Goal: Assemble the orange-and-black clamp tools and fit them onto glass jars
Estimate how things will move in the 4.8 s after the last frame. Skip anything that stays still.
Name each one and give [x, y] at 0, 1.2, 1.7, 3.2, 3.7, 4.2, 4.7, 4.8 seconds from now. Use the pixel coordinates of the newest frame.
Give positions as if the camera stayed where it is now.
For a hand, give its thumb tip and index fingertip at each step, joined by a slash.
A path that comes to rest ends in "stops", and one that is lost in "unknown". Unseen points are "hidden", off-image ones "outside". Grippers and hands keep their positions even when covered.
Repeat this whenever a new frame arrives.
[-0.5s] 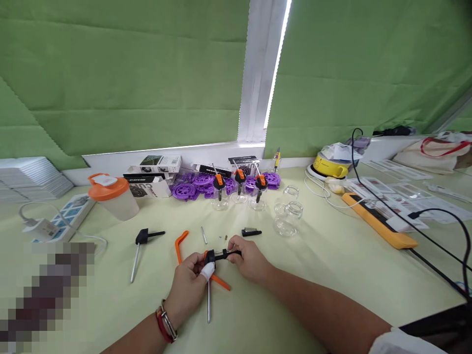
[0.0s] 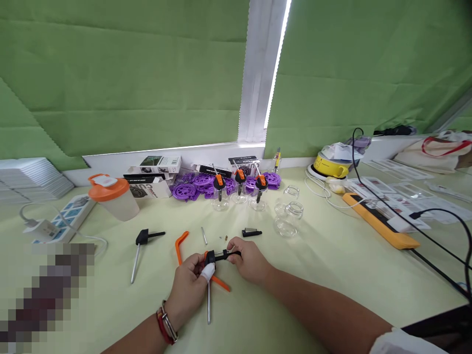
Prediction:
orange-and-black clamp body with metal rod: [209, 267] [210, 268] [207, 267] [202, 275] stops
black plastic lever piece: [231, 254] [231, 255] [232, 254] [250, 246] [250, 241] stops
left hand: [216, 264]/[214, 260] [216, 263]/[215, 260] [214, 263]/[211, 261] [234, 253]/[237, 261] [222, 255]/[227, 263] [231, 226]/[233, 233] [241, 221]/[240, 228] [242, 221]/[241, 227]
right hand: [231, 258]/[228, 252] [231, 259]/[228, 252] [231, 258]/[229, 253] [248, 253]/[248, 251] [250, 244]/[249, 243] [257, 227]/[251, 225] [254, 231]/[248, 231] [254, 231]/[248, 231]

